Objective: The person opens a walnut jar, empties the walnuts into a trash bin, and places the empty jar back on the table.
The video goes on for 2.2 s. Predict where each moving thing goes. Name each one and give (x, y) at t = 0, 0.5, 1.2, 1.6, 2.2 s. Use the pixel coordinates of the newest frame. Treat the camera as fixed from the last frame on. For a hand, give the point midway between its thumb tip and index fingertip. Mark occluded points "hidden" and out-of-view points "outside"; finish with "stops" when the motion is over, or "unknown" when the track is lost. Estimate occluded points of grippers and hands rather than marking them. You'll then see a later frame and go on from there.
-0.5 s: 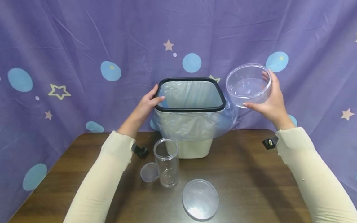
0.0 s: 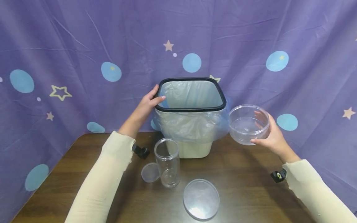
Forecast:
wide clear plastic jar: (249, 125) (237, 156) (229, 169) stops
right hand: (250, 126) (240, 153) (231, 164) (231, 167) (235, 166)

